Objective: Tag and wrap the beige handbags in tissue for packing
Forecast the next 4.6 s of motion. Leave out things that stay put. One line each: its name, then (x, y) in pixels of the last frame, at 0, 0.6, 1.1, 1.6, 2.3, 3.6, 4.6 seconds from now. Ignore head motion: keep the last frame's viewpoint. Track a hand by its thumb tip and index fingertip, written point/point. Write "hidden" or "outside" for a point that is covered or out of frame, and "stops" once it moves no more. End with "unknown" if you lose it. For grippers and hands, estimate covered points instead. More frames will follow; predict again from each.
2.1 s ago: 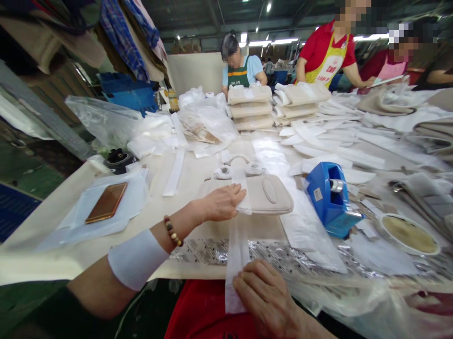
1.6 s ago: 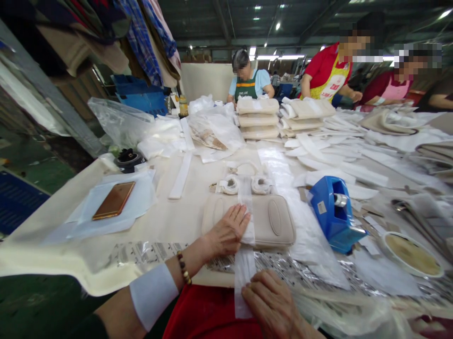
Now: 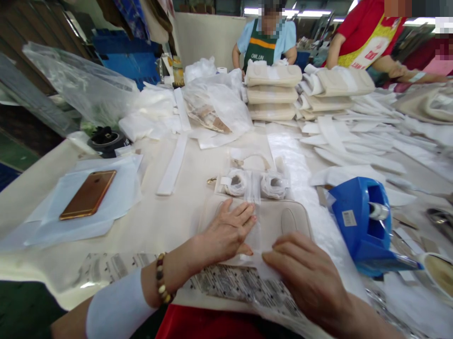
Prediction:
white tissue strip: (256, 250) (253, 224) (247, 222) (253, 225) (256, 221) (255, 223) (252, 222)
left hand: (251, 249)/(255, 220) (250, 245)/(250, 228) (240, 236)/(246, 236) (251, 242)/(256, 228) (254, 240)/(261, 229) (249, 243)/(256, 231) (251, 244)/(256, 228)
right hand: (273, 260)/(260, 265) (254, 210)/(249, 218) (248, 213)/(251, 218) (252, 210)/(251, 214) (414, 236)/(399, 246) (331, 278)/(334, 297) (254, 186)/(254, 184)

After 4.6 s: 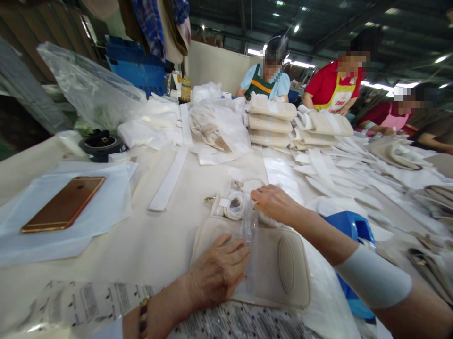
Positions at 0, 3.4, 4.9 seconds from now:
left hand: (248, 278)/(255, 259) (248, 280)/(254, 261) (245, 276)/(238, 275)
right hand: (255, 211)/(254, 209) (333, 319)/(325, 338) (253, 263)/(234, 248)

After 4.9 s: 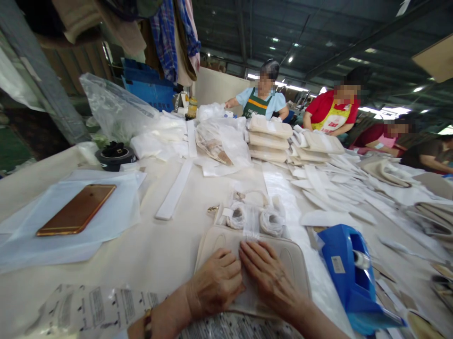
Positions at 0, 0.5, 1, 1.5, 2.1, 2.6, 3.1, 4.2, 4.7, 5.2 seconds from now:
beige handbag: (250, 270) (249, 266) (239, 274) (237, 271) (237, 251) stops
white tissue strip: (247, 261) (251, 262) (245, 276) (244, 268) (244, 236) stops
brown hang tag with string: hidden hidden hidden hidden hidden hidden hidden hidden (388, 254) (428, 255)
left hand: (247, 283)/(241, 282) (243, 277)/(240, 272) (221, 228)/(215, 220) (239, 213)/(232, 195) (254, 204)/(253, 192) unknown
right hand: (255, 270)/(237, 256) (297, 276)/(302, 253) (297, 283)/(301, 262) (265, 234)/(271, 219) (266, 235)/(268, 220) (259, 234)/(269, 217) (396, 270)/(389, 263) (404, 240)/(404, 241) (451, 238)/(441, 238) outside

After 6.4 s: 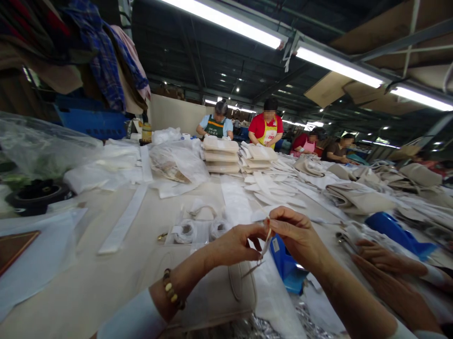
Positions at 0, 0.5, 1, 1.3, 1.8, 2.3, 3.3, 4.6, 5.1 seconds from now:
brown hang tag with string: (251, 270) (255, 277) (261, 292) (261, 282) (258, 253) (251, 252) (234, 254) (246, 277) (240, 277)
left hand: (261, 260)/(274, 245) (270, 265)/(276, 249) (269, 284)/(284, 250) (275, 281)/(275, 254) (254, 243)/(257, 247) (240, 234)/(251, 231) (227, 256)/(245, 234) (243, 279)/(256, 248) (246, 263)/(255, 266)
right hand: (271, 223)/(271, 223) (273, 226)/(275, 226) (273, 228)/(273, 227) (271, 228)/(272, 228) (275, 229)/(275, 229) (274, 228)/(274, 228) (264, 233)/(264, 233) (262, 227)/(263, 229) (257, 231)/(259, 233)

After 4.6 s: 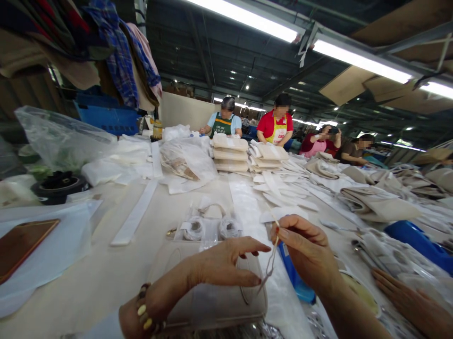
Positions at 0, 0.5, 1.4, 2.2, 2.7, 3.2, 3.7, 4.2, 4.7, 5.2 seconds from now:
brown hang tag with string: (262, 283) (253, 282) (242, 296) (260, 265) hidden hidden hidden hidden (230, 209) (220, 215)
left hand: (256, 284)/(269, 252) (258, 267)/(268, 271) (242, 229)/(240, 237) (237, 232)/(237, 229) unknown
right hand: (280, 231)/(279, 232) (274, 235)/(274, 237) (241, 256)/(235, 259) (251, 217)/(249, 230) (234, 195)/(234, 201) (220, 205)/(220, 210) (231, 202)/(225, 203) (234, 204)/(230, 206) (231, 209)/(232, 208) (223, 212)/(220, 212)

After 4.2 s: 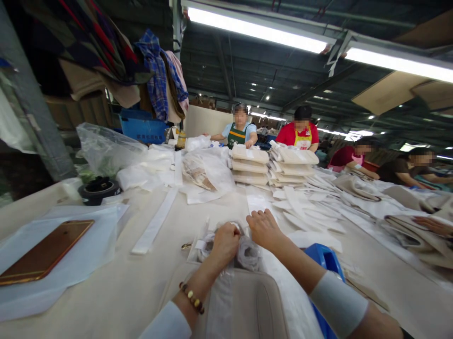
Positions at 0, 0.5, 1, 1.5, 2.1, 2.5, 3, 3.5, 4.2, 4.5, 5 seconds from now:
brown hang tag with string: hidden (250, 230) (238, 237) (235, 239) (234, 240) (236, 240) (236, 236) (232, 232) (253, 218) (263, 208) hidden
left hand: (236, 236)/(241, 239) (237, 232)/(238, 233) (234, 239)/(236, 227) (236, 244)/(237, 227) (237, 248)/(244, 234) (239, 246)/(243, 233) (236, 238)/(237, 240) (224, 232)/(220, 239) (242, 229)/(247, 231) (244, 229)/(246, 224) (230, 211)/(229, 207)
right hand: (253, 224)/(249, 225) (250, 230)/(251, 228) (243, 235)/(238, 233) (232, 236)/(232, 243) (236, 240)/(236, 239) (242, 245)/(238, 235) (242, 235)/(245, 231) (238, 240)/(241, 234) (244, 231)/(247, 231) (257, 210)/(254, 215) (236, 274)/(236, 256)

